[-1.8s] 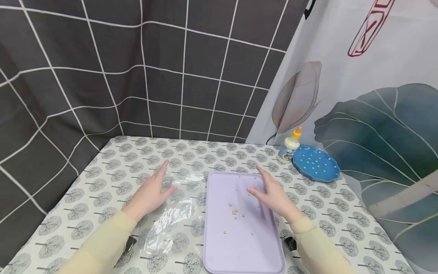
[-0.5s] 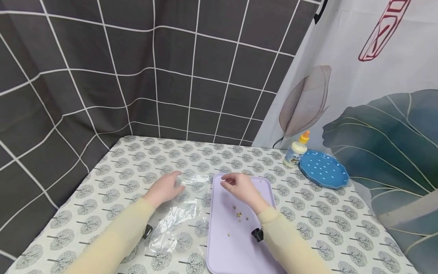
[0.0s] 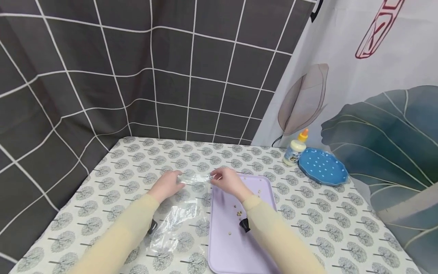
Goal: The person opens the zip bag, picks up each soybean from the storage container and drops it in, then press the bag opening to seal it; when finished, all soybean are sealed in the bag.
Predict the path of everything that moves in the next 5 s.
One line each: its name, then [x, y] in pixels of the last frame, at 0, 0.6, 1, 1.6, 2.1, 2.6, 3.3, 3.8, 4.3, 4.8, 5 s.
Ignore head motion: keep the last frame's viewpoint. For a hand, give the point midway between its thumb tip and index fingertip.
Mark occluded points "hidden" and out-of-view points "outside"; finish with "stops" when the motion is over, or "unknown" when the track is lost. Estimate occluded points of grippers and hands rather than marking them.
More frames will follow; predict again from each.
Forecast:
clear plastic zip bag: [182, 212] [182, 213] [181, 213] [179, 217] [178, 216] [183, 214] [176, 213] [175, 210] [175, 208] stops
left hand: [185, 179] [182, 176] [181, 174] [182, 178] [183, 174] [191, 175] [206, 183] [204, 184] [211, 194] stops
right hand: [213, 179] [205, 176] [205, 178] [205, 182] [206, 180] [206, 183] [208, 193] [210, 198] [210, 199] stops

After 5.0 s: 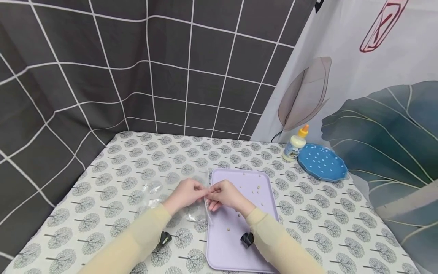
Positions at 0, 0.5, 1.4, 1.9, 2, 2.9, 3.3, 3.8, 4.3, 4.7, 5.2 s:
clear plastic zip bag: [174, 202] [175, 200] [177, 198] [183, 196] [184, 196] [191, 194] [191, 194] [190, 197] stops
left hand: [211, 194] [208, 194] [201, 194] [195, 195] [192, 195] [187, 196] [188, 198] [201, 191] [210, 191] stops
right hand: [208, 198] [209, 196] [217, 193] [226, 192] [227, 192] [235, 192] [236, 193] [233, 195] [230, 195] stops

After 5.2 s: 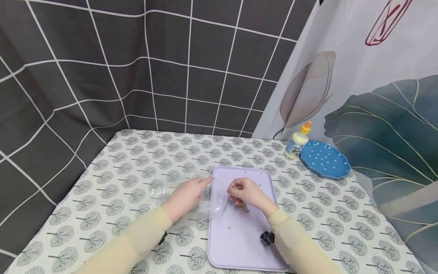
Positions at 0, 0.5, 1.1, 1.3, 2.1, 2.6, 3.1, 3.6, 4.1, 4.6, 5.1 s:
soybean: hidden hidden [264, 203] [264, 202] [250, 190] [231, 190] [218, 196] hidden hidden hidden hidden
right hand: [231, 193] [256, 185] [269, 203] [268, 204] [253, 192] [234, 193] [221, 198] [224, 197] [237, 198] [241, 201] [240, 203]

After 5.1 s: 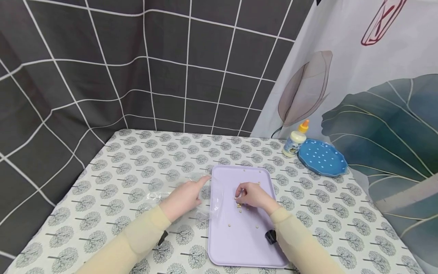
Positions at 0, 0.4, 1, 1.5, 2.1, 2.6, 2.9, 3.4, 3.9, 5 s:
soybean: [235, 198] [236, 198] [230, 194] [221, 197] hidden hidden hidden hidden hidden hidden
soybean: [247, 209] [247, 209] [247, 209] [247, 209] [247, 209] [247, 209] [247, 209] [247, 209] [247, 208] [225, 196]
right hand: [239, 201] [238, 201] [233, 196] [224, 199] [232, 198] [241, 201] [248, 205] [252, 211] [250, 208] [228, 198]

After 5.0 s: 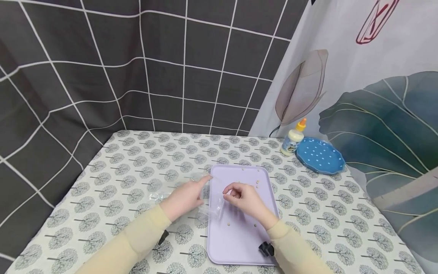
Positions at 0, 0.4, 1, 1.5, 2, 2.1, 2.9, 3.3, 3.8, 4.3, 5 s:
soybean: [239, 204] [239, 204] [239, 204] [239, 204] [239, 204] [239, 204] [240, 199] [231, 193] [221, 199] hidden hidden
right hand: [227, 197] [225, 197] [232, 197] [241, 200] [243, 204] [243, 205] [242, 200] [234, 195] [224, 202] [230, 199] [242, 208]

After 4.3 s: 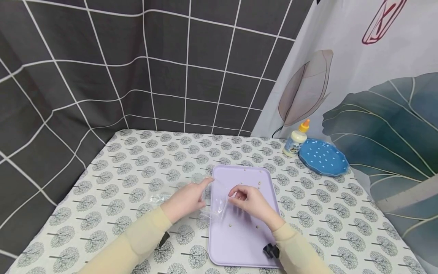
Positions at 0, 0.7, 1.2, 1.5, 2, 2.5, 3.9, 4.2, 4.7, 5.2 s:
soybean: [240, 212] [240, 212] [240, 212] [240, 210] [238, 203] [230, 198] hidden hidden hidden hidden
right hand: [232, 200] [244, 210] [244, 213] [244, 212] [242, 205] [233, 200] [240, 211] [248, 217] [258, 225] [263, 230]

